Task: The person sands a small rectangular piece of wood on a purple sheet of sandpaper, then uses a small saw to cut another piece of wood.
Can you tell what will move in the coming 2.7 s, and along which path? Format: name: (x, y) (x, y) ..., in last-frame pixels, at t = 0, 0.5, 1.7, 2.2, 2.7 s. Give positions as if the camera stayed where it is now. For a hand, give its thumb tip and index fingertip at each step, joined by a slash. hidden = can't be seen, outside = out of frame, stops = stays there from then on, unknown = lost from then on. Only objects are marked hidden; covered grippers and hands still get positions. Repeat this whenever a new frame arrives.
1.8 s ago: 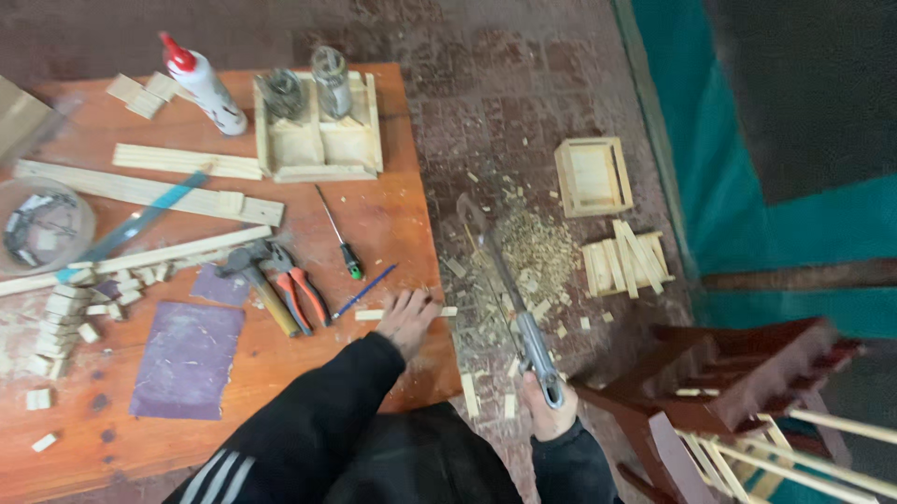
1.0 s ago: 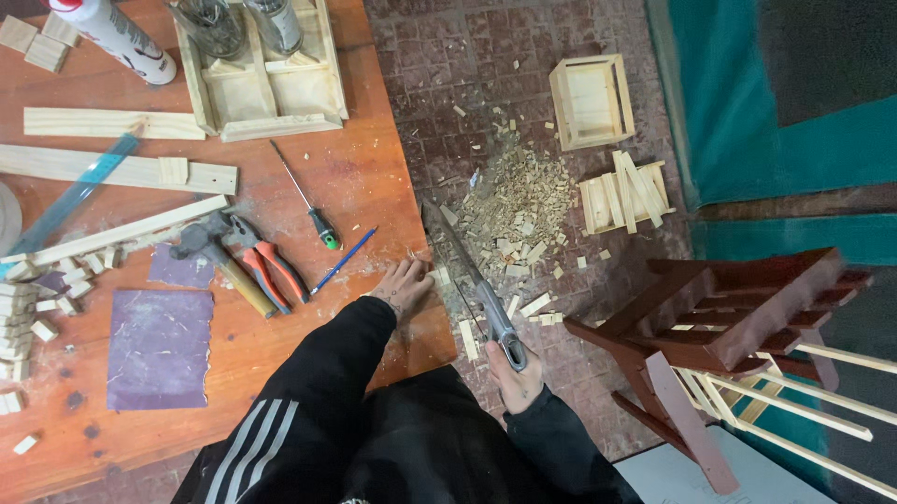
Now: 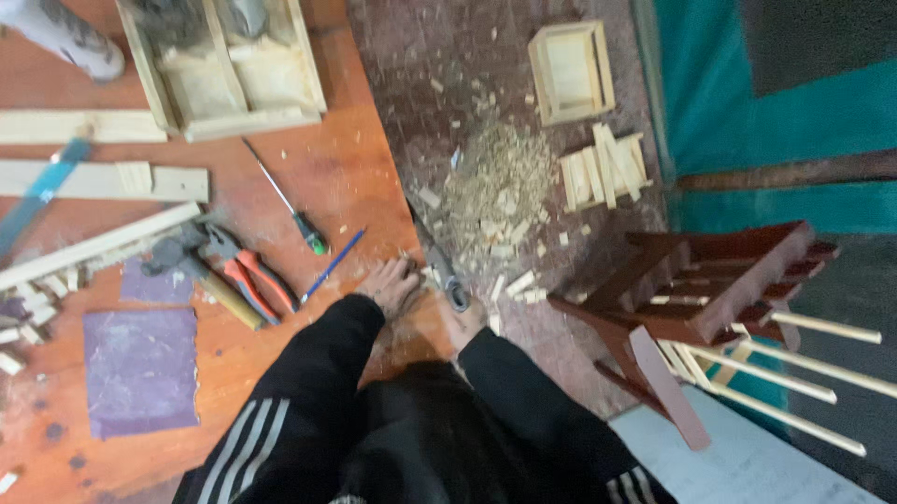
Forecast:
hacksaw with grey handle: (435, 255) (486, 272) (353, 248) (281, 173) (281, 173)
short flat wood strip: (402, 281) (412, 294) outside stops
left hand: (424, 291)/(411, 280) (426, 295)/(410, 282) (352, 368)/(356, 358) (328, 353)/(327, 346) (193, 350)/(135, 346)
right hand: (446, 290)/(450, 308) (494, 307)/(498, 326) (370, 348)/(379, 336) (413, 314)/(418, 303) (404, 333)/(410, 319)

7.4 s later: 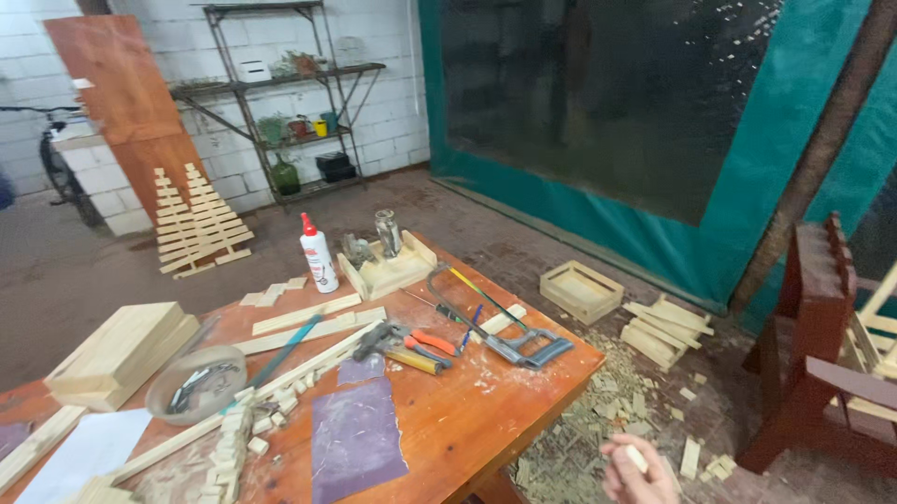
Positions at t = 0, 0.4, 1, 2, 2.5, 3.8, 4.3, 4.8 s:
small rectangular wood block: (636, 458) (555, 417) hidden (337, 403) (337, 406) (347, 405) (343, 400) (347, 409)
right hand: (614, 458)/(609, 439) (548, 422)/(544, 418) (381, 334)/(394, 349) (346, 409)/(342, 405) (339, 411)/(331, 399) (353, 402)/(347, 403) (349, 407)/(350, 407) (345, 419)/(347, 404)

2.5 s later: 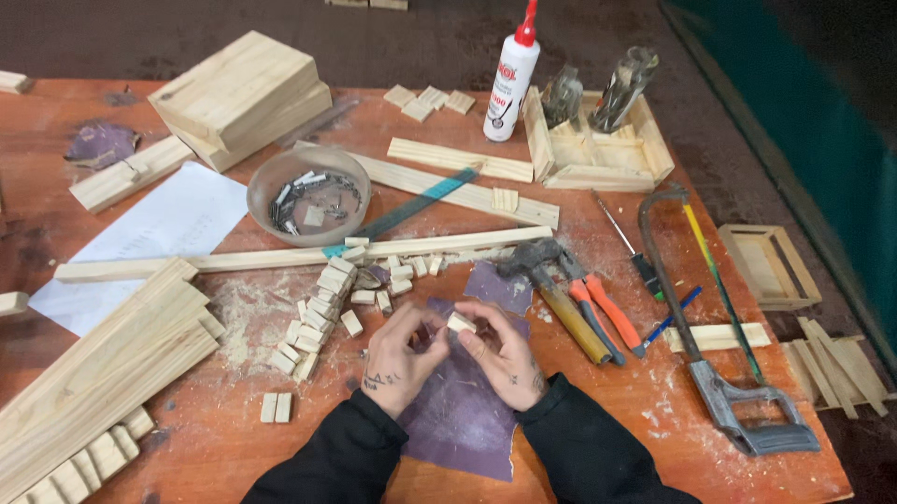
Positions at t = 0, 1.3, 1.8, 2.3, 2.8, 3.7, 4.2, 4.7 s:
left hand: (448, 330)/(442, 330) (455, 327)/(449, 305) (453, 331)/(455, 313) (457, 336)/(451, 338) (435, 330)/(435, 318) (463, 337)/(457, 307) stops
right hand: (461, 333)/(456, 307) (479, 318)/(469, 308) (472, 323)/(471, 319) (460, 332)/(467, 310) (467, 332)/(466, 316) (479, 328)/(479, 306) (479, 331)/(481, 308) (470, 332)/(466, 318)

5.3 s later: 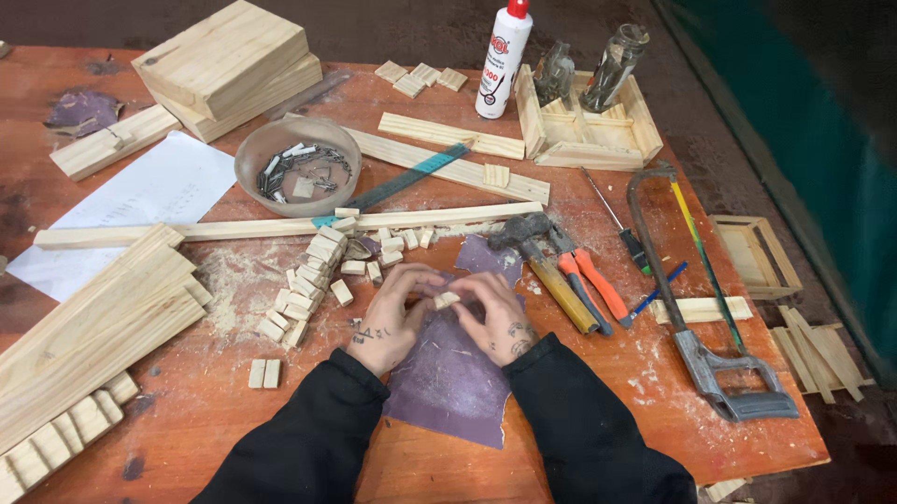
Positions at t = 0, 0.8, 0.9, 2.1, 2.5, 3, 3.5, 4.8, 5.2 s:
small rectangular wood block: (446, 300) (451, 292) (456, 283) (451, 284) (451, 284) (446, 298) (454, 300) (443, 323) (448, 324)
left hand: (433, 299)/(443, 280) (448, 301)/(442, 288) (446, 296)/(447, 286) (451, 299)/(436, 287) (439, 288)/(435, 281) (429, 291)/(431, 297) (442, 296)/(449, 284) (463, 374)/(446, 277) (460, 375)/(444, 275)
right hand: (455, 307)/(452, 289) (449, 310)/(451, 274) (458, 303)/(457, 268) (459, 296)/(461, 272) (458, 294)/(456, 283) (455, 306)/(445, 313) (462, 302)/(446, 306) (447, 330)/(446, 314) (455, 321)/(453, 309)

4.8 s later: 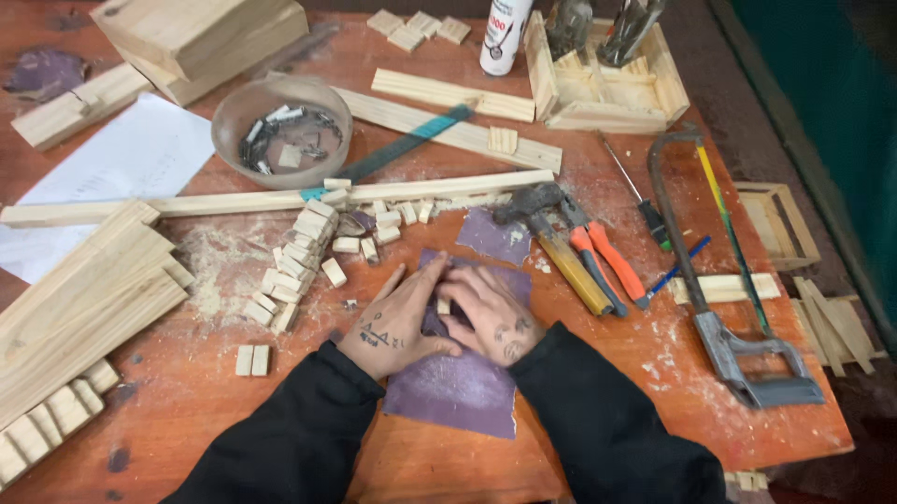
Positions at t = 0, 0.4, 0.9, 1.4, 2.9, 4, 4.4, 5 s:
small rectangular wood block: (444, 304) (450, 304) (456, 305) (450, 304) (471, 268) (449, 291) (475, 268) (457, 286)
right hand: (448, 311)/(447, 294) (457, 301)/(455, 288) (458, 302)/(458, 293) (451, 305)/(453, 303) (472, 279)/(470, 268) (453, 301)/(448, 291) (487, 277)/(469, 263) (449, 302)/(452, 295)

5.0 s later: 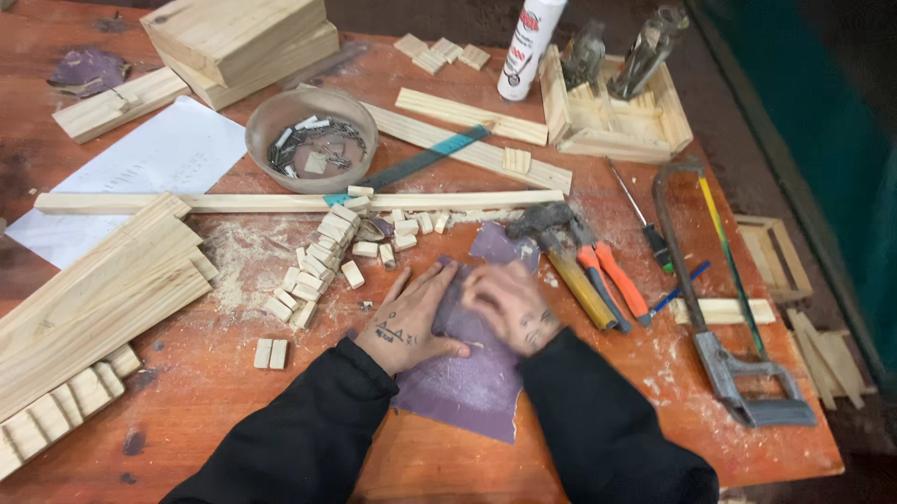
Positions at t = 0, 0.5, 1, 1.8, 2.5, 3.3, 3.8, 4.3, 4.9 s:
small rectangular wood block: (469, 294) hidden hidden (484, 291) (468, 289) (452, 304) (441, 313) (468, 289) (469, 290)
right hand: (461, 309)/(465, 303) (441, 321)/(443, 323) (460, 310)/(457, 301) (474, 301)/(474, 285) (470, 293)/(463, 280) (462, 297)/(467, 292) (450, 318)/(445, 296) (478, 296)/(480, 286) (469, 302)/(468, 285)

